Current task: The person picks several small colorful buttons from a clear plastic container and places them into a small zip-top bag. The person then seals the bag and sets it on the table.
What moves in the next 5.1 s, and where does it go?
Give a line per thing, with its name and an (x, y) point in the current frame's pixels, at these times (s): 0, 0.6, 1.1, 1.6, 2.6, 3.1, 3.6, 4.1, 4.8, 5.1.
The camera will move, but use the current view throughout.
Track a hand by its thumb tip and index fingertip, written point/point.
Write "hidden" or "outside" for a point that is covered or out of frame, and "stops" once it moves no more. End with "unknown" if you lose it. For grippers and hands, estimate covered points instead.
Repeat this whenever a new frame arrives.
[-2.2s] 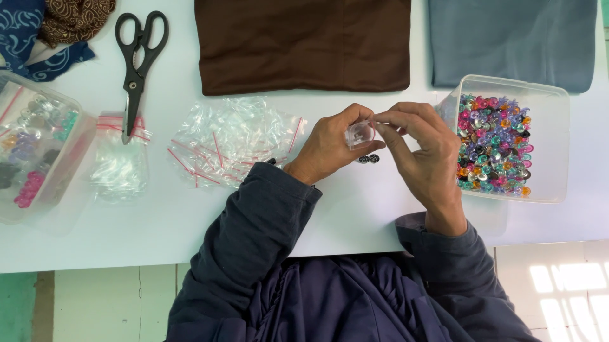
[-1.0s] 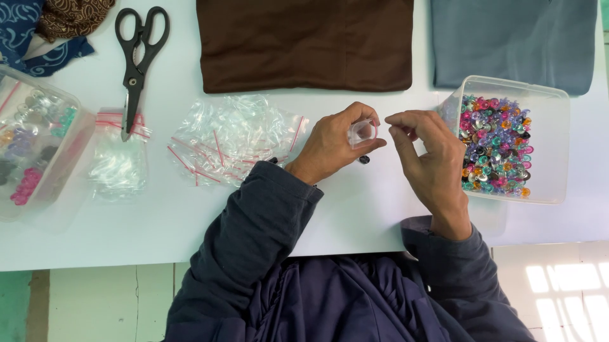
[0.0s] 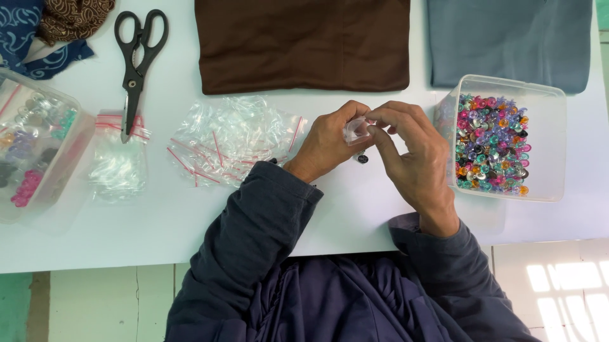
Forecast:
small clear zip-top bag with red seal: (358, 132) (349, 123) (353, 128) (342, 119) (359, 131) (355, 126) (359, 125) (368, 119) (373, 119) (373, 107)
left hand: (379, 141)/(370, 123) (381, 133)/(369, 112) (379, 141)/(368, 123) (373, 130)/(362, 111) (384, 152)/(378, 130) (382, 155)/(383, 117) (347, 95)/(358, 82) (350, 138)/(351, 114) (372, 140)/(365, 132) (372, 133)/(369, 115)
right hand: (370, 125)/(368, 114) (361, 154)/(364, 150) (383, 127)/(377, 121) (381, 140)/(377, 132) (397, 118)/(388, 104) (367, 145)/(368, 136) (363, 139)/(370, 134) (365, 139)/(372, 132) (372, 129)/(375, 114) (375, 126)/(378, 121)

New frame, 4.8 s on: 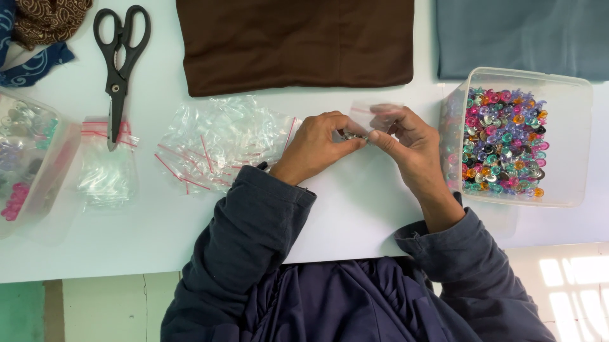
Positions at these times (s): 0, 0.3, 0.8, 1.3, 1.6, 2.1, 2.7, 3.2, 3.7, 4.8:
small clear zip-top bag with red seal: (369, 121) (368, 108) (374, 105) (373, 105) (373, 108) (373, 106) (370, 115) (371, 110) (364, 108) (380, 108)
left hand: (368, 144)/(361, 135) (367, 138)/(364, 117) (363, 127)/(358, 129) (373, 143)/(367, 136) (374, 138)/(374, 130) (367, 131)/(374, 118) (367, 128)/(366, 125) (370, 123)/(369, 121) (374, 136)/(366, 121) (367, 127)/(366, 119)
right hand: (368, 132)/(371, 115) (372, 128)/(376, 122) (370, 129)/(372, 130) (384, 118)/(380, 122) (380, 122)/(380, 119) (377, 124)/(377, 117) (376, 124)/(379, 118) (366, 129)/(377, 130) (363, 129)/(368, 129) (374, 125)/(373, 131)

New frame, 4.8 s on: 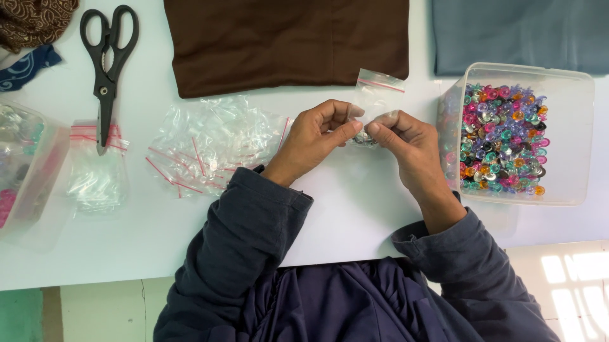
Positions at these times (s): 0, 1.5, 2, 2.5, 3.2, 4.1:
left hand: (361, 127)/(361, 118) (364, 130)/(359, 127) (367, 140)/(363, 130) (369, 140)/(365, 115) (372, 142)/(371, 132) (365, 125)/(365, 117)
right hand: (369, 124)/(368, 131) (381, 119)/(380, 112) (379, 120)/(377, 115) (377, 120)/(378, 113) (388, 115)/(386, 111) (383, 120)/(379, 114)

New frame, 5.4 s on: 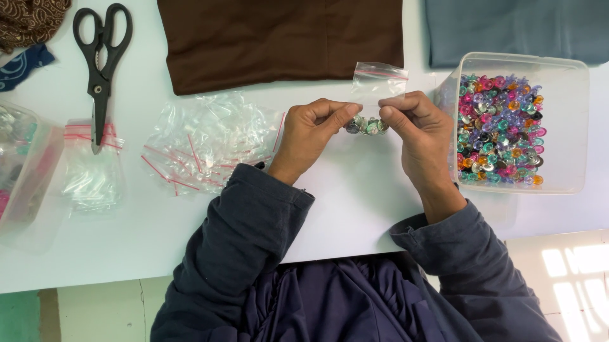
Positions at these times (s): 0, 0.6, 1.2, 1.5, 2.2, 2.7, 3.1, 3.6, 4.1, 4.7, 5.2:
small clear zip-top bag with red seal: (373, 99) (368, 100) (381, 121) (384, 119) (385, 130) (378, 120) (370, 109) (370, 107) (377, 104) (381, 114) (372, 124)
left hand: (356, 107)/(359, 110) (367, 127)/(366, 116) (380, 146)/(372, 139) (376, 134)/(371, 143) (381, 146)/(376, 146) (373, 130)/(373, 130) (368, 118)/(369, 120) (368, 120)/(368, 119) (367, 122)/(365, 120) (372, 128)/(370, 124) (377, 137)/(372, 126)
right hand: (380, 107)/(381, 102) (368, 119)/(370, 111) (377, 120)/(378, 112) (380, 119)/(380, 111) (371, 124)/(375, 114) (374, 116)/(375, 113) (370, 116)/(372, 107) (370, 115)/(371, 108) (362, 118)/(363, 112) (371, 116)/(371, 109) (372, 111)/(373, 108)

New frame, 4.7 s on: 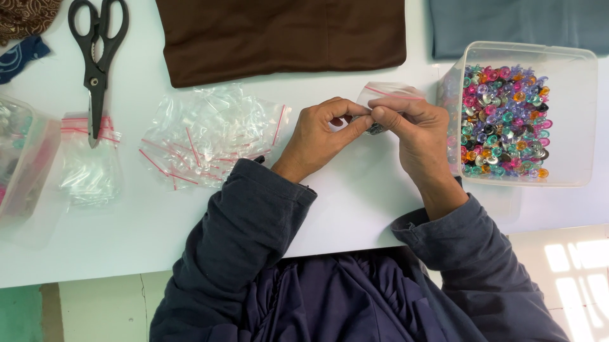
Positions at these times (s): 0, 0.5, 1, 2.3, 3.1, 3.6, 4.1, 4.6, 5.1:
small clear zip-top bag with red seal: (383, 106) (373, 117) (369, 110) (373, 122) (361, 125) (360, 121) (358, 118) (356, 113) (356, 111)
left hand: (373, 121)/(371, 117) (379, 130)/(373, 119) (372, 123)/(369, 119) (374, 139)/(371, 135) (360, 121)/(357, 121) (355, 119)/(353, 122) (353, 117)/(351, 120) (350, 112)/(349, 114) (354, 122)/(351, 118)
right hand: (372, 108)/(372, 102) (373, 103)/(374, 100) (372, 108)/(374, 100) (365, 113)/(369, 107) (354, 114)/(358, 107) (357, 110)/(362, 109) (356, 114)/(363, 110) (356, 123)/(361, 122) (354, 128)/(359, 117)

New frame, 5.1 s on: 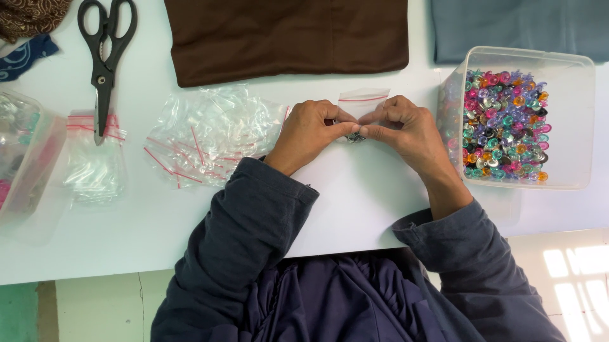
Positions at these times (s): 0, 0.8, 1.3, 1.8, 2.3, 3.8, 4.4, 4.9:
small clear zip-top bag with red seal: (360, 114) (361, 115) (361, 114) (366, 111) (373, 110) (362, 132) (356, 132) (357, 132)
right hand: (358, 130)/(363, 120) (359, 130)/(361, 125) (362, 121)/(364, 118) (362, 119)/(366, 116) (367, 116)/(370, 110) (357, 123)/(364, 117) (360, 117)/(367, 109) (363, 118)/(371, 107)

